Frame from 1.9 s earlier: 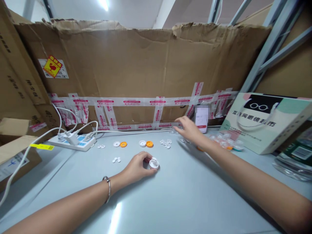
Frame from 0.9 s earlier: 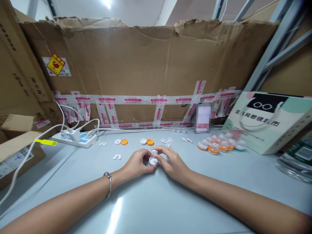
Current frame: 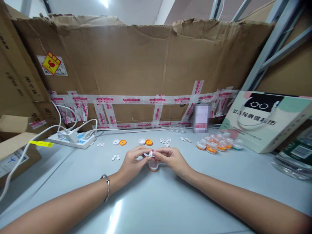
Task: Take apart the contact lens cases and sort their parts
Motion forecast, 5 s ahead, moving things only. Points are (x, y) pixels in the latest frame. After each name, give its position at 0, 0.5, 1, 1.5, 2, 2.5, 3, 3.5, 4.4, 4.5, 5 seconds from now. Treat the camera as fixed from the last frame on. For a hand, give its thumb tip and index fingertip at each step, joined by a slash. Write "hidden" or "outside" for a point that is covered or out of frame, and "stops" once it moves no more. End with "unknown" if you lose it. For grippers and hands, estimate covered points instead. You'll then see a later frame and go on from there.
white lens holder stem: (151, 154) (154, 156) (152, 153) (147, 148) (148, 149) (152, 153) (153, 156) (154, 156) (149, 150) (150, 150) (165, 135)
white lens basket: hidden hidden (155, 154) (165, 139) hidden hidden hidden hidden hidden hidden hidden
white lens basket: hidden hidden hidden hidden hidden hidden (154, 156) (154, 156) (166, 139) hidden hidden
left hand: (152, 156)/(155, 153) (153, 158)/(156, 157) (152, 157)/(154, 153) (149, 151)/(151, 148) (147, 150)/(148, 149) (151, 156)/(155, 150) (152, 157)/(156, 155) (151, 158)/(155, 158) (149, 153)/(150, 150) (149, 153)/(150, 149) (152, 157)/(153, 147)
right hand: (153, 153)/(149, 154) (153, 156)/(150, 157) (153, 151)/(154, 154) (165, 140)/(163, 141) (160, 142)/(159, 141) (152, 154)/(151, 153) (152, 156)/(149, 154) (153, 153)/(151, 155) (167, 141)/(164, 139) (162, 142)/(160, 141) (166, 136)/(164, 136)

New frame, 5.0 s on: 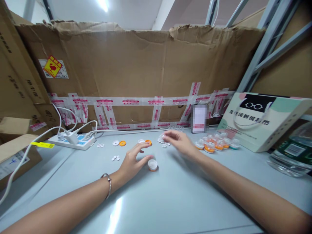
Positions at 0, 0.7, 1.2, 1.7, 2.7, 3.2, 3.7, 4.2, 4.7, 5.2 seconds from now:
white lens holder stem: (163, 135) (189, 139) stops
white inner cup: (153, 164) (153, 164) (154, 164) (154, 151) (148, 141) stops
small white gear: hidden hidden hidden (150, 167) (149, 167) (148, 164) (148, 165) (148, 165) (118, 157) (117, 159)
left hand: (151, 156)/(152, 147) (145, 152)/(150, 153) (156, 172)/(152, 163) (152, 170)/(151, 163) (150, 171)/(152, 164) (150, 166)/(149, 164) (149, 165)/(147, 167) (148, 168)/(147, 167) (121, 157)/(121, 159) (117, 154)/(119, 157)
right hand: (165, 136)/(163, 136) (190, 135)/(188, 137) (154, 172)/(153, 159) (153, 156)/(149, 151) (152, 153)/(151, 145) (152, 171)/(150, 162) (150, 171)/(151, 165) stops

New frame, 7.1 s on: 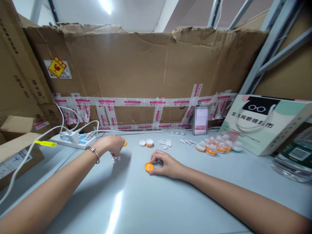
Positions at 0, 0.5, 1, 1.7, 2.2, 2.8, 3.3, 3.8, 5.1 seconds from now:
orange case base: (149, 167) (150, 167) (151, 170) (151, 170) (150, 166) (150, 167) (152, 157) (135, 143) (117, 143)
left hand: (115, 155)/(114, 156) (144, 158)/(144, 161) (151, 164)/(147, 167) (150, 168)/(148, 169) (123, 151)/(124, 154) (98, 155)/(99, 157) (129, 151)/(132, 151) (131, 145)/(131, 147) (147, 169)/(154, 174)
right hand: (150, 175)/(152, 167) (150, 174)/(153, 166) (150, 174)/(155, 167) (151, 174)/(155, 167) (150, 174)/(153, 166) (150, 174)/(153, 167) (152, 164)/(152, 156) (154, 158)/(151, 147) (201, 143)/(202, 140)

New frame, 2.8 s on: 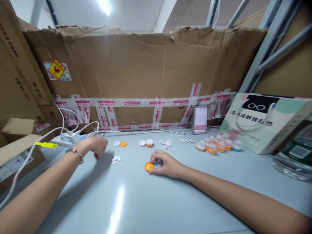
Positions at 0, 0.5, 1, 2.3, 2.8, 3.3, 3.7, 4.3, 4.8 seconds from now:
orange case base: (149, 167) (151, 157) (134, 143) (116, 144) stops
white round disc: hidden (149, 168) (149, 168) hidden (102, 144) (101, 145) stops
orange and white lens case: (201, 147) (201, 147) (201, 147) (201, 148) (190, 159) (172, 166) (165, 169) (155, 163) (153, 165)
clear domed lid: (201, 143) (201, 143) (201, 143) (202, 142) (190, 153) (173, 161) (165, 162) (156, 160) (154, 160)
left hand: (97, 156)/(98, 157) (128, 152)/(131, 151) (130, 145)/(130, 148) (146, 169)/(153, 173) (97, 144)/(103, 143) (94, 147)/(99, 144) (99, 145)/(102, 142) (155, 170)/(150, 166) (153, 171)/(151, 167)
right hand: (150, 174)/(152, 166) (151, 164)/(151, 156) (153, 158)/(150, 147) (200, 142)/(201, 139) (192, 155)/(190, 152) (172, 166)/(172, 161) (158, 172)/(164, 163) (150, 165)/(155, 162) (152, 168)/(151, 152)

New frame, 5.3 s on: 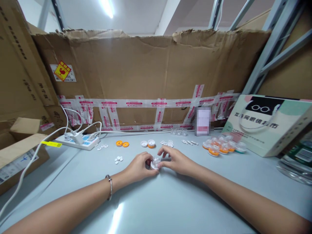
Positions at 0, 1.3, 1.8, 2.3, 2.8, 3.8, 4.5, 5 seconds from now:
clear domed lid: (156, 162) (156, 161) (156, 161) (157, 160) (167, 136) (167, 133) stops
white lens holder stem: hidden hidden hidden hidden (155, 162) (153, 160) (158, 151) (157, 147)
left hand: (158, 171)/(153, 167) (159, 172)/(154, 167) (159, 172)/(153, 166) (158, 171)/(153, 166) (158, 173)/(154, 166) (155, 168)/(154, 165) (156, 167)/(154, 167) (157, 168)/(158, 151)
right hand: (157, 166)/(160, 158) (156, 167)/(154, 162) (156, 167)/(154, 153) (156, 166)/(155, 160) (166, 139)/(165, 132) (157, 138)/(157, 136) (155, 154)/(156, 157) (156, 149)/(156, 151)

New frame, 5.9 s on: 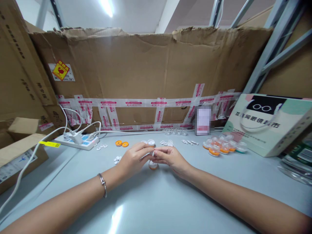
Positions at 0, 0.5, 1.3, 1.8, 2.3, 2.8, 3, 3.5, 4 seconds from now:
white lens holder stem: (153, 153) (154, 155) (152, 155) (152, 154) (147, 150) (147, 147) (146, 147) (152, 151) (154, 150)
white lens basket: hidden hidden hidden (154, 155) (171, 136) (175, 143) stops
left hand: (153, 154)/(156, 151) (153, 156)/(155, 154) (154, 157)/(154, 154) (154, 157)/(154, 153) (149, 152)/(152, 147) (146, 148)/(151, 144) (146, 148)/(150, 143) (151, 151)/(151, 150) (152, 154)/(155, 150)
right hand: (154, 151)/(149, 151) (153, 153)/(148, 154) (153, 152)/(153, 156) (154, 150)/(154, 155) (169, 136)/(170, 139) (175, 141)/(176, 142) (174, 139)/(176, 142) (153, 155)/(151, 153) (154, 155)/(154, 155)

